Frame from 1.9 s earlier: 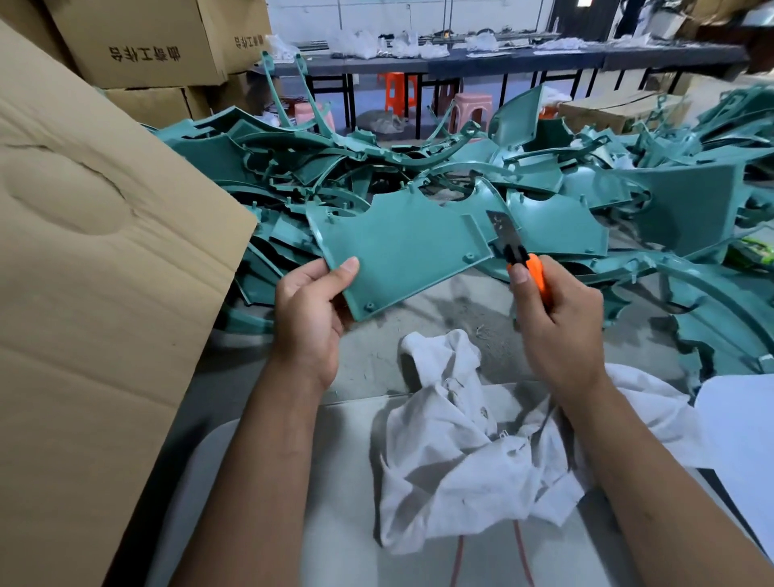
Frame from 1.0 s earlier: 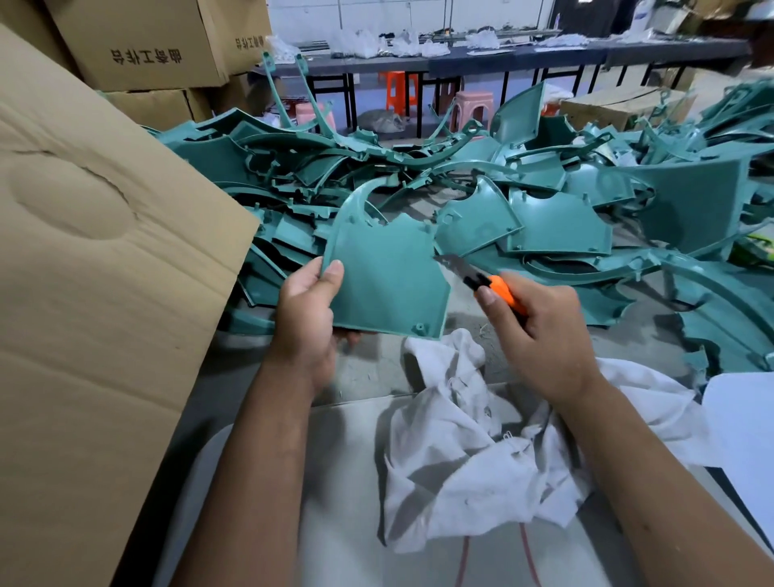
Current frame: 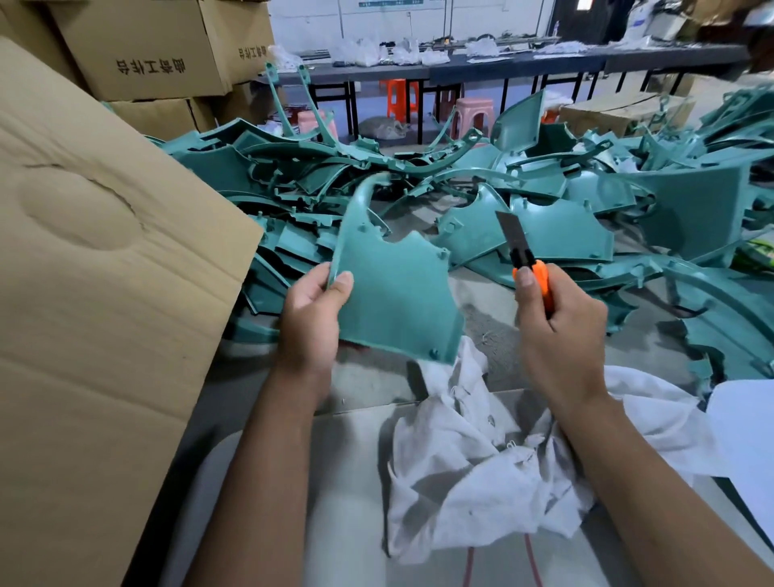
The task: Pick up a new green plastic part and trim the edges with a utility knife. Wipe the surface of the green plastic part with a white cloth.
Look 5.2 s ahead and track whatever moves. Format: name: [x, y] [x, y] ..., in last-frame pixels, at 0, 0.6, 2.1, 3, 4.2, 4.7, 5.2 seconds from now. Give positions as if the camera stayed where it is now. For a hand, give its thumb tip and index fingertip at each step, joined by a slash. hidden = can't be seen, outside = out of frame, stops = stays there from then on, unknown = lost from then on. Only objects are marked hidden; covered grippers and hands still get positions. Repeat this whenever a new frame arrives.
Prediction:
green plastic part with curved arm: [394, 290] [426, 300] [402, 249] [372, 249] [387, 237] [379, 262] [387, 285]
orange utility knife: [535, 278] [479, 300] [574, 372] stops
white cloth: [486, 466] [486, 466] [579, 410] [509, 267] [436, 306] [444, 289] [468, 297]
left hand: [350, 275]/[366, 267] [416, 279]/[403, 253] [392, 278]/[383, 247] [360, 274]/[342, 255] [381, 279]/[371, 256] [383, 299]/[374, 279] [368, 302]/[371, 285]
right hand: [525, 268]/[534, 313] [468, 297]/[466, 300] [436, 313]/[449, 333] [500, 274]/[494, 293] [432, 309]/[463, 337] [433, 312]/[432, 317] [472, 286]/[450, 291]

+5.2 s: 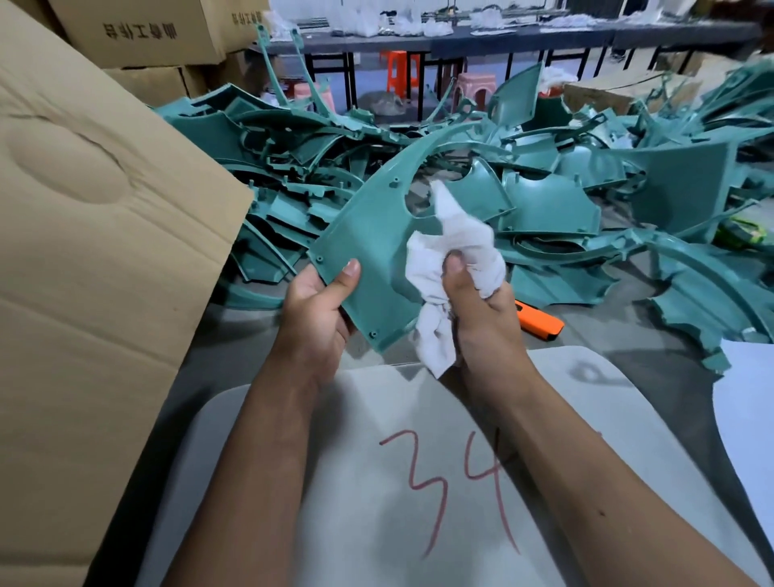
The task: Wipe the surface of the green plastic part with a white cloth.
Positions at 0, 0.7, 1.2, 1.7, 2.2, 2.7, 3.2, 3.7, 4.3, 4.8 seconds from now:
green plastic part with curved arm: [375, 252] [382, 258] [379, 295] [373, 286] [404, 294] [339, 276] [356, 290] [385, 285] [423, 302] [431, 332]
white cloth: [450, 260] [466, 249] [453, 294] [535, 239] [520, 259] [568, 248] [566, 252] [589, 224] [469, 224] [417, 254]
left hand: [356, 268]/[360, 252] [336, 246]/[358, 265] [333, 257]/[342, 302] [327, 252]/[342, 292] [351, 253]/[355, 299] [288, 263]/[311, 303] [302, 252]/[304, 300] [318, 249]/[321, 290] [374, 256]/[364, 289] [401, 269]/[384, 270]
right hand: [455, 251]/[434, 256] [455, 258]/[439, 260] [413, 296]/[450, 336] [507, 236]/[499, 231] [460, 241]/[464, 232] [568, 229]/[547, 233] [557, 235]/[528, 241] [574, 256]/[603, 227] [511, 240]/[496, 217] [444, 256]/[454, 289]

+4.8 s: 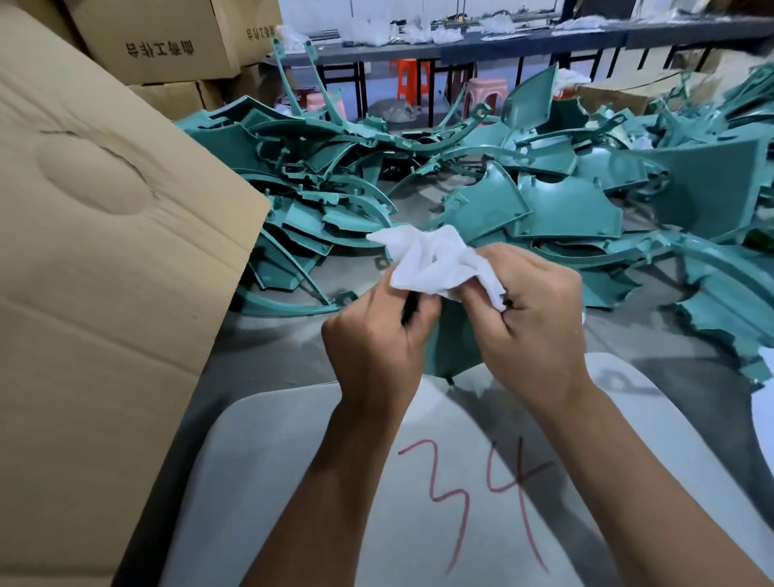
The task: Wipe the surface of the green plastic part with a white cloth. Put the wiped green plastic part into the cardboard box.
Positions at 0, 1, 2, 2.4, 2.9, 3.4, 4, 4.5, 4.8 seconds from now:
green plastic part with curved arm: [450, 339] [418, 224] [422, 303] [399, 274] [351, 243] [381, 263] [341, 265] [392, 198] [464, 206]
white cloth: [435, 260] [624, 247] [480, 233] [482, 262] [390, 320] [449, 292] [438, 393] [434, 438] [434, 438]
left hand: [419, 276]/[401, 276] [347, 267]/[359, 237] [382, 281]/[389, 311] [365, 267]/[365, 259] [326, 274]/[346, 278] [347, 280]/[355, 278] [298, 278]/[297, 279] [326, 195]/[346, 220] [410, 138]/[395, 174]
right hand: [464, 262]/[474, 296] [648, 234]/[619, 267] [478, 254]/[456, 260] [476, 259]/[437, 270] [375, 334]/[368, 350] [431, 288]/[430, 330] [427, 316]/[421, 361] [401, 404]/[408, 404] [492, 230]/[488, 251]

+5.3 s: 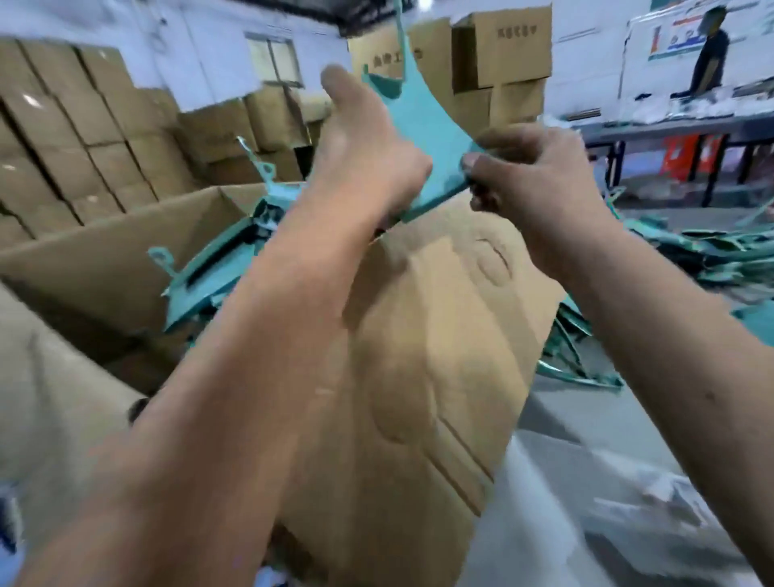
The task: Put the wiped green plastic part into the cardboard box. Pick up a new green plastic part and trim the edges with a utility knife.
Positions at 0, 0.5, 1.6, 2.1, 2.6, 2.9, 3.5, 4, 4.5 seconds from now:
green plastic part with curved arm: [429, 139] [364, 204] hidden hidden hidden hidden hidden hidden hidden
green plastic part with curved arm: hidden hidden hidden [634, 276] [632, 283] [748, 244] outside [720, 347] [671, 381]
left hand: [411, 145]/[349, 83] [345, 166]/[340, 178] [415, 200]/[419, 188] [640, 317]/[626, 315] [662, 297]/[658, 324] [722, 328]/[726, 299] [648, 385]/[653, 377] [701, 376]/[708, 364] [626, 344]/[640, 358]
right hand: [467, 164]/[469, 156] [332, 201]/[334, 208] [466, 173]/[450, 205] [648, 341]/[659, 337] [664, 352]/[670, 351] [720, 360]/[731, 358] outside [772, 404]/[761, 431] outside

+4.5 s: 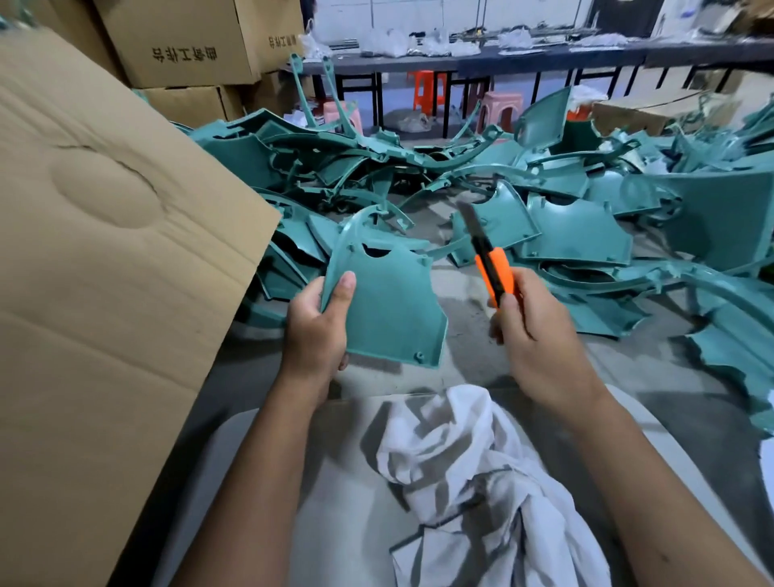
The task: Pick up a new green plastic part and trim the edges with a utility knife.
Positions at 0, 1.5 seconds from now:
green plastic part with curved arm: [389, 303] [381, 318]
orange utility knife: [495, 269] [499, 299]
left hand: [344, 273]/[360, 286] [362, 296]/[378, 318]
right hand: [502, 294]/[489, 297] [480, 291]/[501, 333]

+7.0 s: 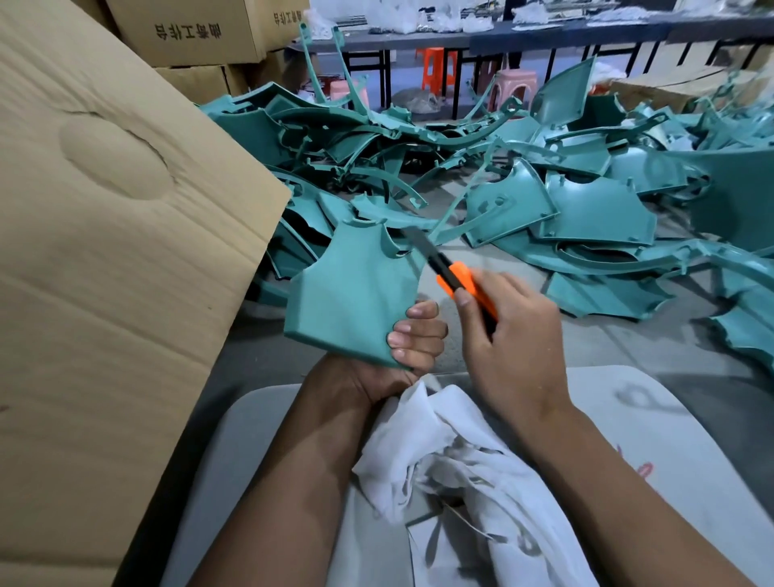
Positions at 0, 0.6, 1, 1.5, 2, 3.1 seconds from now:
orange utility knife: [466, 284] [506, 269] [534, 262] [498, 266] [492, 273] [510, 268]
right hand: [467, 290]/[460, 280] [505, 270]/[504, 255] [532, 265]/[534, 247] [495, 271]/[498, 267] [488, 277]/[486, 267] [503, 269]/[503, 259]

